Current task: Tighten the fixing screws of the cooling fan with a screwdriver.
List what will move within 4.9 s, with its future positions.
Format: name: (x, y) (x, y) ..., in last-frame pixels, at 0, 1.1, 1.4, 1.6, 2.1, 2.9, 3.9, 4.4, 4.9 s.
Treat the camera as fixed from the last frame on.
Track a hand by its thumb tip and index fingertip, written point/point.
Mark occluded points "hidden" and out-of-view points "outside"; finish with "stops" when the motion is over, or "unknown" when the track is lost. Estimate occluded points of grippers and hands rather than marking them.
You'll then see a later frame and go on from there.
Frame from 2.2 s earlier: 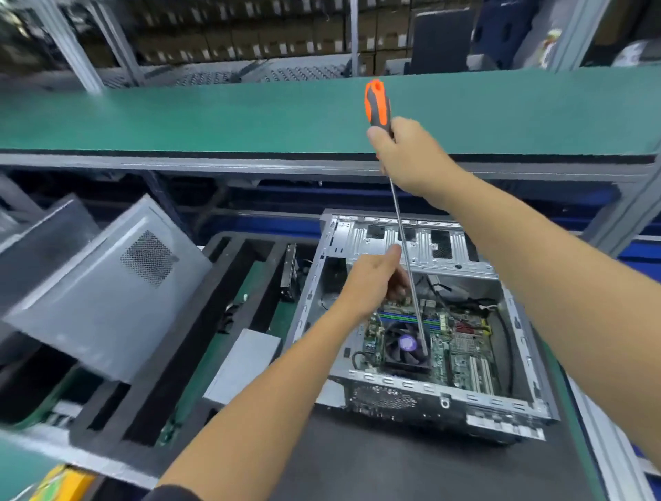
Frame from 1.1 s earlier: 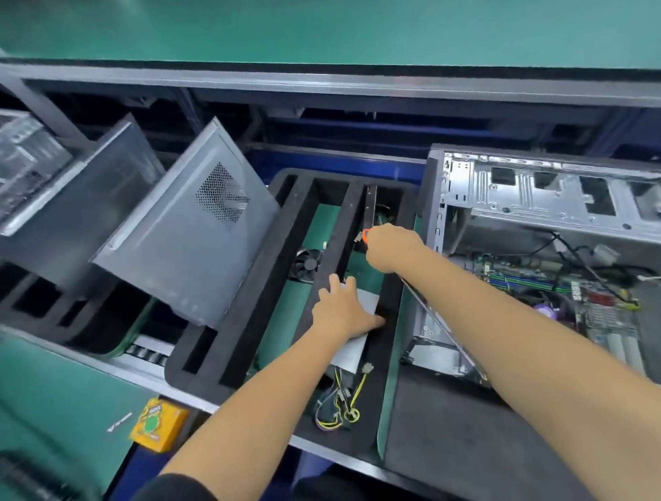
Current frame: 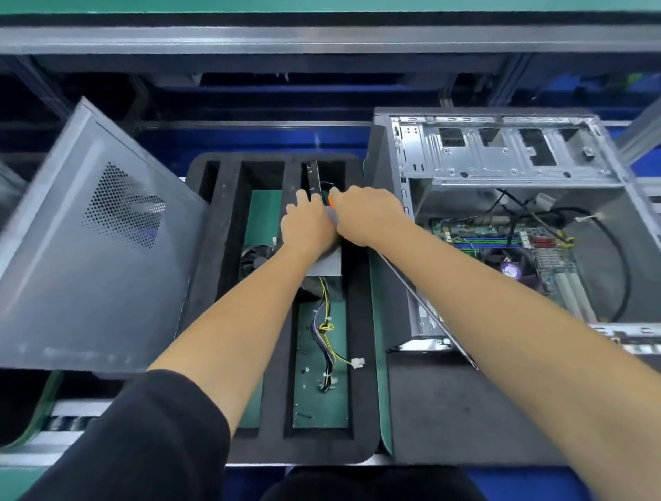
long screwdriver with orange and black handle: (388, 263) (362, 207) (362, 217) (359, 214) (360, 218) outside outside (628, 36) outside
left hand: (320, 213)/(311, 203) (322, 345)/(324, 342) (321, 355)/(330, 349) (321, 355)/(327, 353) (316, 314)/(313, 322) (361, 215)/(368, 216) (500, 210)/(508, 209) (482, 216)/(483, 209) (501, 134)/(505, 137)
right hand: (350, 207)/(346, 204) (362, 152)/(367, 165) (357, 159)/(364, 170) (355, 160)/(362, 172) (356, 161)/(362, 171) outside outside outside outside

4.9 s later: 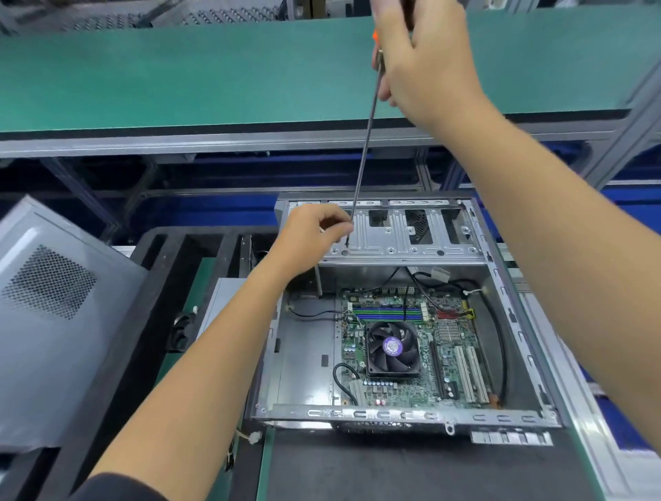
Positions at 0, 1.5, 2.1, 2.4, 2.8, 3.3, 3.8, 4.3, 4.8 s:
long screwdriver with orange and black handle: (379, 74) (342, 195) (342, 203) (339, 198) (341, 192) (336, 198) stops
left hand: (349, 224)/(352, 227) (348, 245)/(345, 251) stops
right hand: outside/(385, 35) (330, 160)/(342, 161) (329, 173)/(340, 176) (323, 179)/(339, 176) (324, 150)/(326, 137) (314, 161)/(318, 153) (316, 156)/(332, 152) (315, 159)/(328, 155) (310, 151)/(340, 151)

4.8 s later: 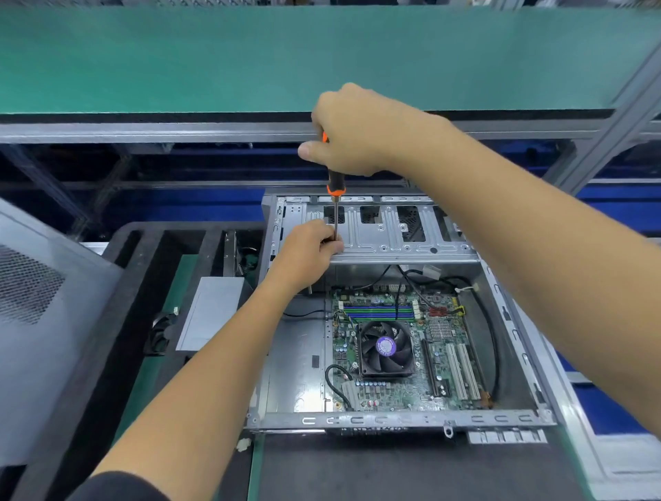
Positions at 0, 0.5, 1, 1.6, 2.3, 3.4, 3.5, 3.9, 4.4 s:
long screwdriver with orange and black handle: (336, 193) (339, 193) (337, 195) (348, 196) (345, 196) (351, 194) (352, 194) (353, 192) (351, 200)
left hand: (340, 241)/(338, 251) (338, 241)/(339, 246) (336, 242)/(336, 248) (338, 242)/(339, 248) (337, 249)/(330, 256) (320, 298)/(332, 291) (319, 298)/(333, 292) (323, 300)/(332, 294) (323, 300)/(331, 297)
right hand: (304, 142)/(337, 143) (320, 147)/(346, 150) (329, 146)/(331, 153) (323, 143)/(357, 149) (332, 148)/(354, 148) (344, 145)/(346, 148) (335, 143)/(361, 145) (336, 149)/(342, 147) (359, 158)/(356, 157)

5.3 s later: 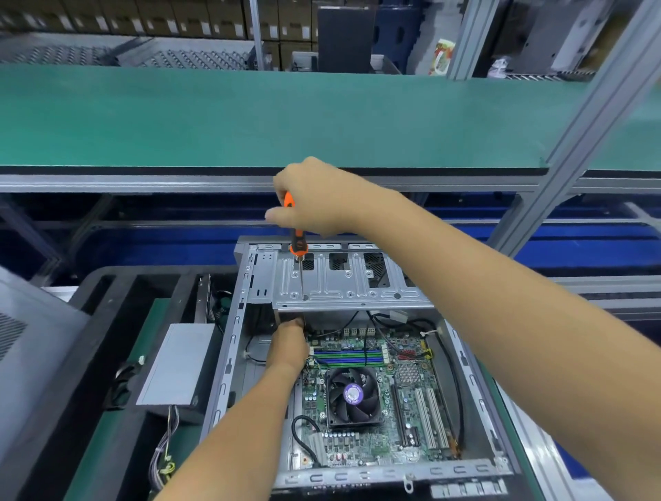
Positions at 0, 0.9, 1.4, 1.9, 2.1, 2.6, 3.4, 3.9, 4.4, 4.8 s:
long screwdriver with orange and black handle: (299, 254) (319, 214) (336, 204) (359, 148) (357, 153) (365, 158) (109, 230) (130, 330) (126, 357) (135, 358)
left hand: (287, 341)/(302, 332) (289, 342)/(303, 325) (289, 341)/(303, 328) (295, 335)/(297, 337) (297, 339)/(313, 344) (276, 281)/(297, 300) (143, 332)/(145, 358) (144, 407)/(143, 426) (162, 456)/(170, 447) (175, 455)/(182, 456)
right hand: (270, 211)/(292, 206) (294, 146)/(318, 140) (314, 125)/(340, 116) (363, 6)/(397, 41) outside/(399, 35) outside/(426, 44) (67, 128)/(107, 154) (106, 272)/(131, 274) (89, 307)/(126, 298) (107, 307)/(137, 301)

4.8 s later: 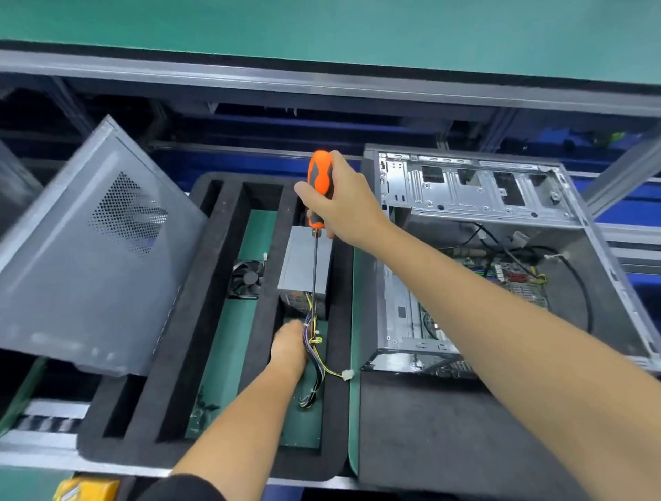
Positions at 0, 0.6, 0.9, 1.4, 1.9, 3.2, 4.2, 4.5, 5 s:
long screwdriver with orange and black handle: (316, 233) (316, 195) (357, 106) (419, 90) (447, 76) (532, 159) (514, 168) (510, 172) (516, 175)
left hand: (300, 335)/(303, 337) (283, 324)/(285, 318) (302, 273)/(299, 283) (342, 269)/(342, 273) (367, 261)/(355, 264) (427, 281)/(426, 274) (415, 274)/(417, 268) (416, 274)/(418, 265) (418, 277)/(411, 263)
right hand: (298, 181)/(317, 182) (296, 124)/(323, 131) outside/(387, 12) outside outside (540, 85)/(566, 97) (510, 100)/(517, 91) (514, 95)/(522, 117) (516, 96)/(543, 109)

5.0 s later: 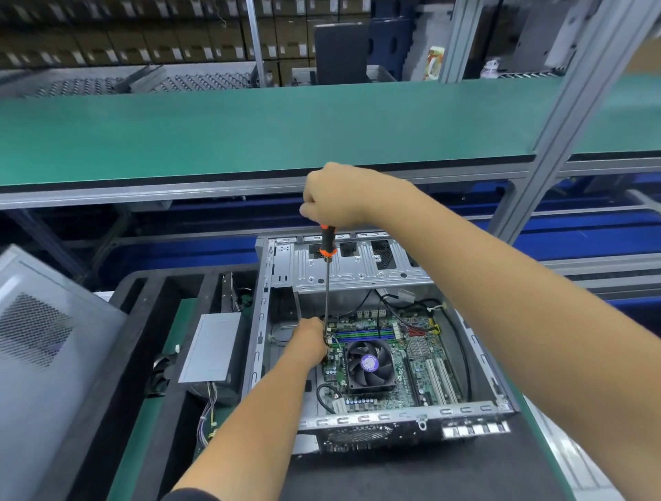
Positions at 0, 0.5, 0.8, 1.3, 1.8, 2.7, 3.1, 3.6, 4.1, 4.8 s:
long screwdriver with orange and black handle: (327, 259) (327, 263) (323, 265) (335, 267) (336, 264) (358, 212) (350, 214) (354, 205) (352, 190) (115, 223)
left hand: (324, 347)/(317, 334) (323, 347)/(317, 329) (314, 342)/(317, 332) (314, 343)/(321, 333) (316, 344)/(321, 334) (315, 342)/(318, 342) (314, 342)/(322, 343) (315, 342)/(324, 340) (324, 325)/(332, 327) (170, 369)/(176, 366)
right hand: (311, 201)/(328, 209) (304, 206)/(327, 210) (311, 220)/(321, 216) (315, 226)/(337, 218) (311, 220)/(325, 204) (343, 132)/(361, 128) (332, 138)/(352, 135) (336, 118)/(355, 117) (336, 90)/(360, 96) (65, 135)/(107, 138)

